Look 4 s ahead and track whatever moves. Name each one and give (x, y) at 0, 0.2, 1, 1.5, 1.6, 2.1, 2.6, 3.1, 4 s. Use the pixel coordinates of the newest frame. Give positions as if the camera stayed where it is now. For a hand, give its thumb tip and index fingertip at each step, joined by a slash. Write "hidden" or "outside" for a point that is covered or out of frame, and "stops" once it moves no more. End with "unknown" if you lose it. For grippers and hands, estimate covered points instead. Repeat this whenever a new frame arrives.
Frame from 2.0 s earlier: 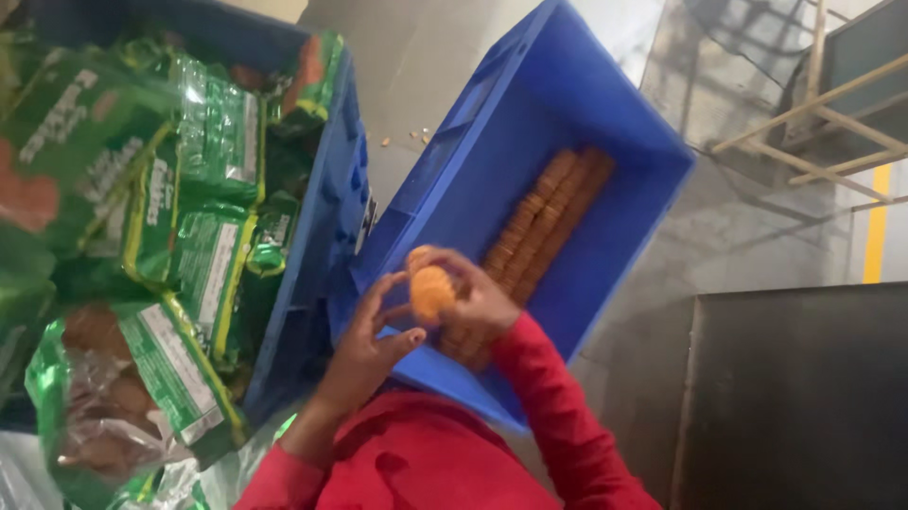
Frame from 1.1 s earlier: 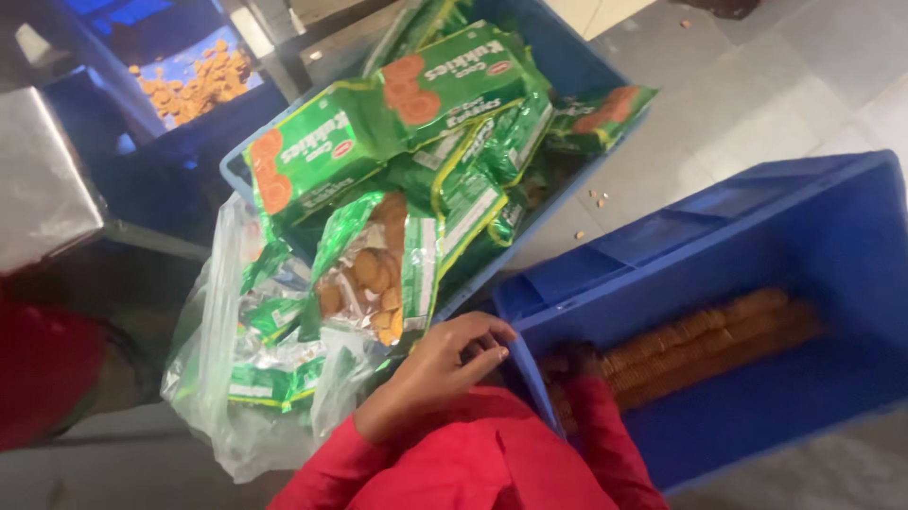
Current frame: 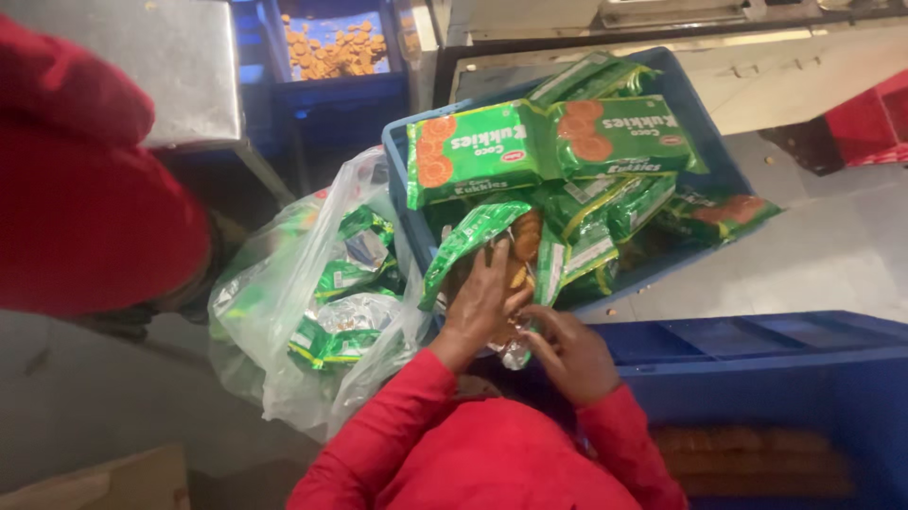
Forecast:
stack of round biscuits: hidden hidden (447, 285) (449, 311) (461, 315) (513, 321) (520, 302) (405, 308) (509, 322)
left hand: (527, 288)/(504, 238) (520, 284)/(507, 249) (432, 288)/(445, 261) (430, 306)/(449, 283) (443, 310)/(465, 290) (507, 315)/(531, 300) (532, 301)/(550, 280) (389, 314)/(391, 286) (481, 299)/(511, 299)
right hand: (526, 335)/(525, 305) (546, 343)/(545, 313) (504, 315)/(496, 293) (513, 286)/(510, 261) (528, 293)/(528, 265) (595, 373)/(604, 365) (690, 372)/(696, 366) (494, 336)/(484, 316) (547, 319)/(546, 314)

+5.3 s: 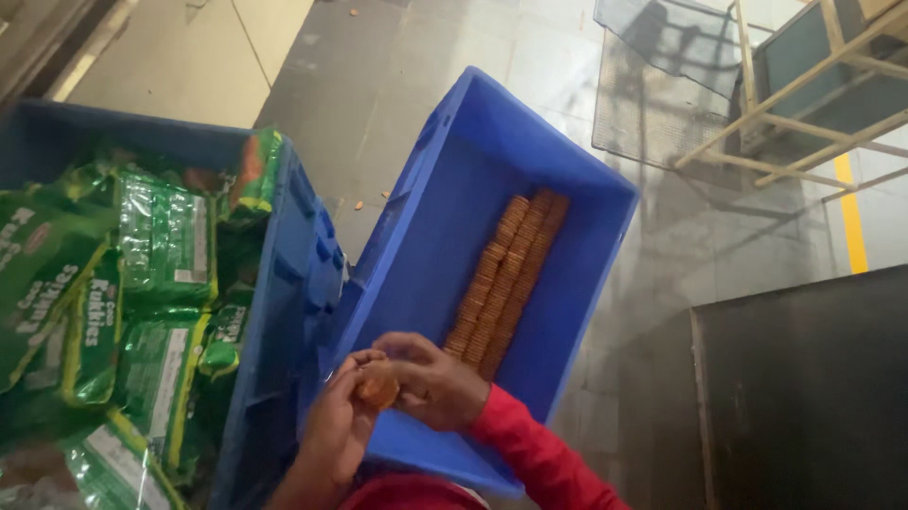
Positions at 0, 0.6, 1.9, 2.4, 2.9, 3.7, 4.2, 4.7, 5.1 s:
stack of round biscuits: (376, 385) (391, 357) (427, 367) stops
left hand: (358, 367)/(376, 353) (391, 363)/(389, 331) (377, 414)/(386, 409) (370, 425)/(378, 417) (384, 426)/(388, 409) stops
right hand: (401, 397)/(374, 365) (406, 356)/(392, 335) (517, 207)/(539, 184) (476, 241)/(493, 212) (463, 276)/(457, 251) (423, 348)/(421, 340) (419, 348)/(418, 345) (424, 338)/(426, 336) (471, 277)/(476, 278)

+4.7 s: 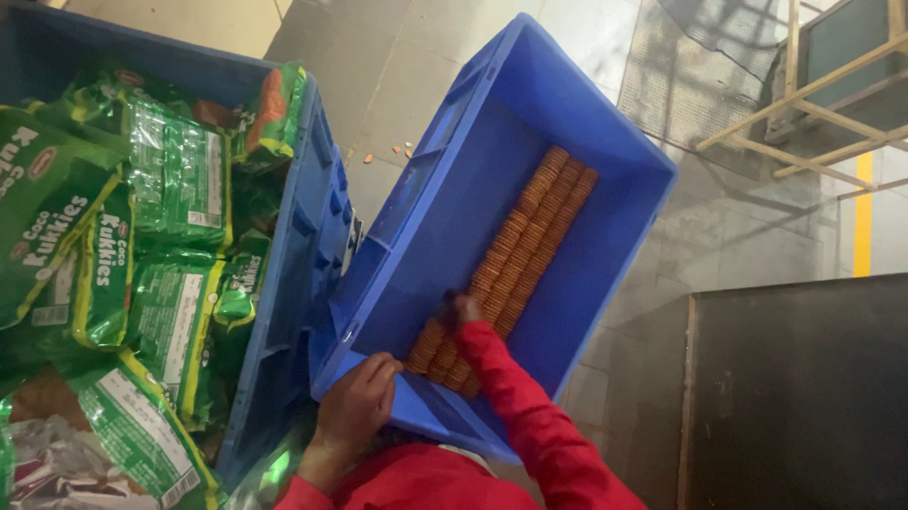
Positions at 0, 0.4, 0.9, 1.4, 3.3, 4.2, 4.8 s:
right hand: (432, 301)/(434, 299) (485, 244)/(490, 246) (519, 203)/(529, 192) (549, 169)/(563, 164) (476, 235)/(474, 226) (408, 366)/(403, 343) (430, 328)/(430, 313)

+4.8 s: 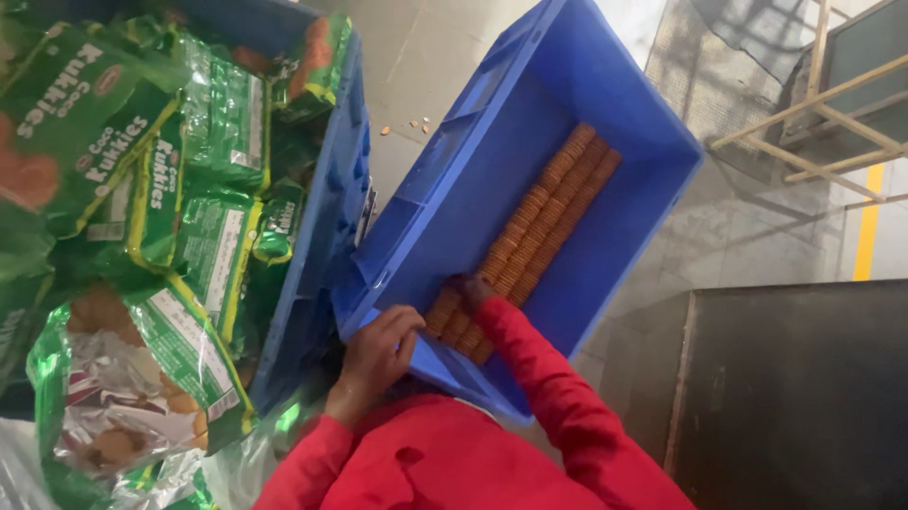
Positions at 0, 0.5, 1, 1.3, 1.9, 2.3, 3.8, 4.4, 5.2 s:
stack of round biscuits: hidden hidden hidden hidden hidden hidden (113, 338) (93, 421) (170, 396)
torn-open green foil biscuit packet: (128, 390) (128, 390) (169, 358) (189, 323) (186, 330) (177, 328) (120, 354) stops
left hand: (414, 330)/(420, 323) (299, 374)/(297, 362) (97, 328)/(12, 305) (96, 291)/(58, 284) (63, 290)/(49, 276) (62, 283)/(54, 266) (48, 352)/(70, 318) (34, 445)/(49, 413) (129, 394)/(156, 373)
right hand: (448, 292)/(449, 278) (443, 226)/(436, 222) (129, 324)/(106, 312) (167, 283)/(132, 249) (124, 286)/(89, 224) (133, 277)/(83, 212) (153, 288)/(114, 249) (136, 265)/(147, 248) (194, 256)/(174, 257)

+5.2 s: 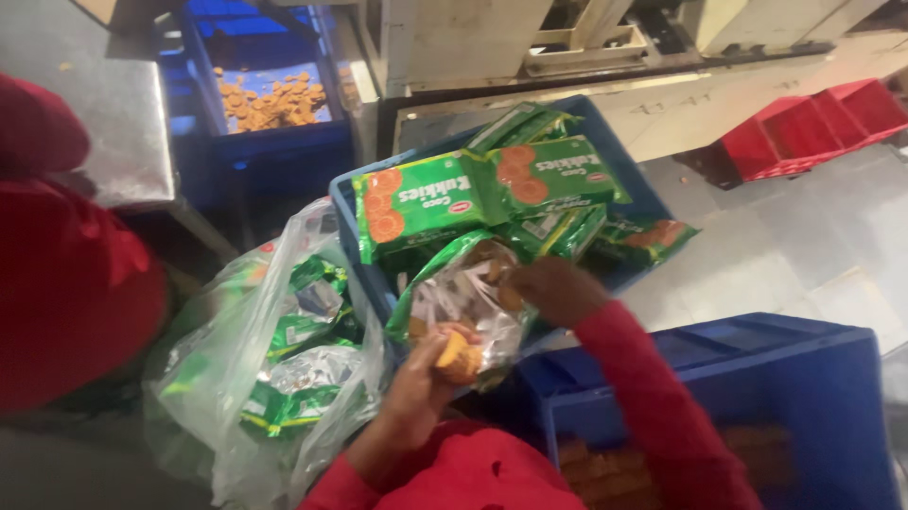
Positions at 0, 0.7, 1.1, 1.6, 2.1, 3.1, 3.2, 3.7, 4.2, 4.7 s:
stack of round biscuits: (457, 357) (464, 346) (476, 341) (515, 354) (610, 426) (592, 457) stops
left hand: (441, 334)/(464, 337) (447, 324)/(468, 326) (458, 312)/(483, 314) (501, 317)/(524, 320) (595, 384)/(622, 408) (590, 412)/(599, 419) (588, 411)/(596, 418) (583, 409)/(591, 416) (574, 405)/(582, 414) (565, 403)/(574, 413)
right hand: (518, 290)/(507, 281) (514, 294)/(515, 291) (504, 315)/(500, 302) (552, 353)/(540, 318) (607, 464)/(606, 423) (573, 458)/(601, 430) (571, 457)/(600, 428) (570, 463)/(598, 428) (597, 441)/(609, 421) (579, 449)/(610, 426)

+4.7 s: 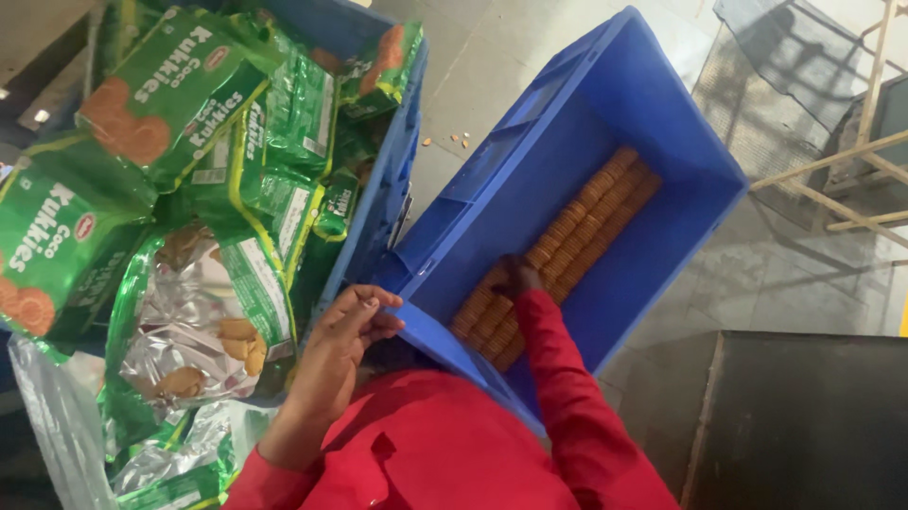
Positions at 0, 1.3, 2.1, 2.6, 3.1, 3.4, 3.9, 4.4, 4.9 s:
torn-open green foil biscuit packet: (196, 315) (196, 315) (190, 328) (193, 337) (188, 340) (207, 329) (265, 272) (259, 271) (258, 273)
joined pair of green Coco Kukkies packets: (111, 163) (69, 158) outside outside (82, 37) stops
left hand: (368, 304)/(387, 303) (106, 278)/(20, 237) (156, 290)/(104, 241) (150, 280)/(110, 246) (158, 234)/(133, 229) (156, 211)/(150, 207) (198, 151)/(189, 137) (202, 140)/(201, 136) (194, 131)/(182, 129)
right hand: (480, 286)/(493, 247) (141, 152)/(98, 137) outside outside (171, 237)/(140, 199) (200, 221)/(186, 186) (246, 163)/(245, 137) (231, 174)/(232, 132) (214, 149)/(230, 127)

